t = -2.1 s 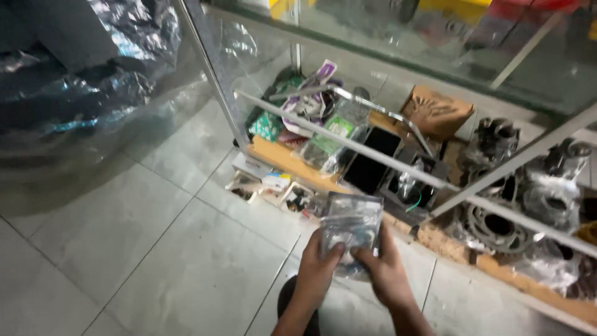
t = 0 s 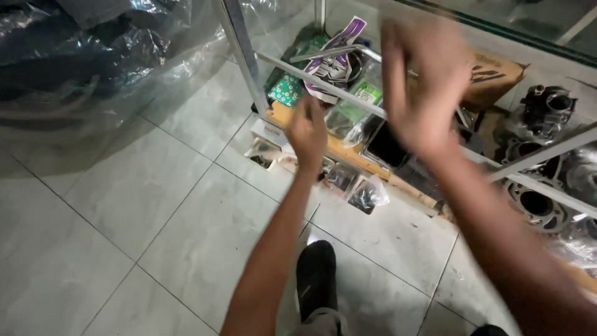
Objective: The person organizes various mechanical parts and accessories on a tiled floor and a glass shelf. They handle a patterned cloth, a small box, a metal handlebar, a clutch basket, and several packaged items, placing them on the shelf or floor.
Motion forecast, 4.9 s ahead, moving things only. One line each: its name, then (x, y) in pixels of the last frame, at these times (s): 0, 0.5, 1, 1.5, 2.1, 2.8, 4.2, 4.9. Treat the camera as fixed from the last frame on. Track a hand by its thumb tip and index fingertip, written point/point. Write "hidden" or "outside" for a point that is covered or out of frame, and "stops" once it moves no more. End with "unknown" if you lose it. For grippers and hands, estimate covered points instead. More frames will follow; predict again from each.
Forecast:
tray with zip bag of black parts: (367, 195) (365, 190) (365, 194) (382, 205) outside outside outside outside
left hand: (317, 103)/(316, 95) (353, 201)/(348, 183) (353, 201)/(356, 201) (391, 212)/(350, 178) outside/(531, 259) (521, 175)/(521, 192) outside outside
right hand: (388, 34)/(382, 35) (372, 201)/(374, 205) (376, 200)/(370, 205) (396, 213)/(397, 212) outside/(560, 274) (551, 316)/outside outside outside

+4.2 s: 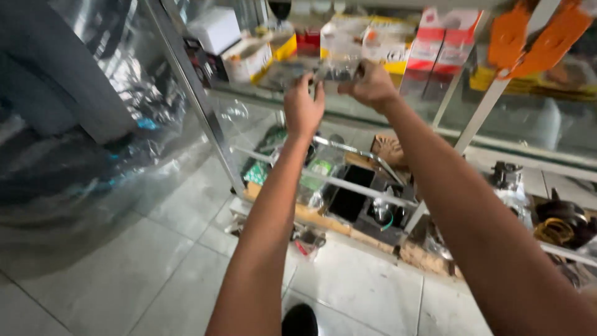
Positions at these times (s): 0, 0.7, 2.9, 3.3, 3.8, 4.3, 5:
tray with bagged rings and red-labeled packet: (308, 242) (308, 242) (308, 242) (314, 275) (320, 274) (316, 279) (321, 283)
white tray of small black and white parts: (287, 249) (287, 249) (287, 249) (287, 249) (287, 249) (285, 265) (295, 267)
left hand: (320, 84)/(313, 76) (312, 84)/(311, 68) (316, 254)/(310, 244) (307, 282)/(300, 272) (318, 287)/(310, 278) (319, 291)/(311, 280) (315, 279)/(304, 281)
right hand: (340, 90)/(355, 80) (343, 87)/(353, 67) unknown

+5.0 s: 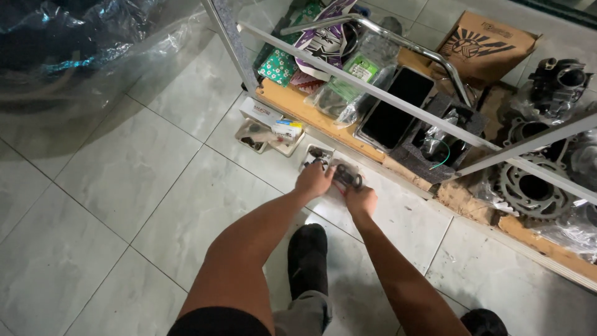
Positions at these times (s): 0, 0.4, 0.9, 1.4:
tray with bagged rings and red-labeled packet: (345, 177) (343, 181) (347, 179) (362, 183)
white tray of small black and white parts: (316, 159) (306, 150) stops
left hand: (333, 169)/(321, 170) (321, 164)/(307, 152) (339, 181)/(329, 179) (348, 186)/(347, 174)
right hand: (350, 188)/(352, 195) (351, 188)/(354, 195) (353, 189)/(355, 196) (379, 194)/(374, 191)

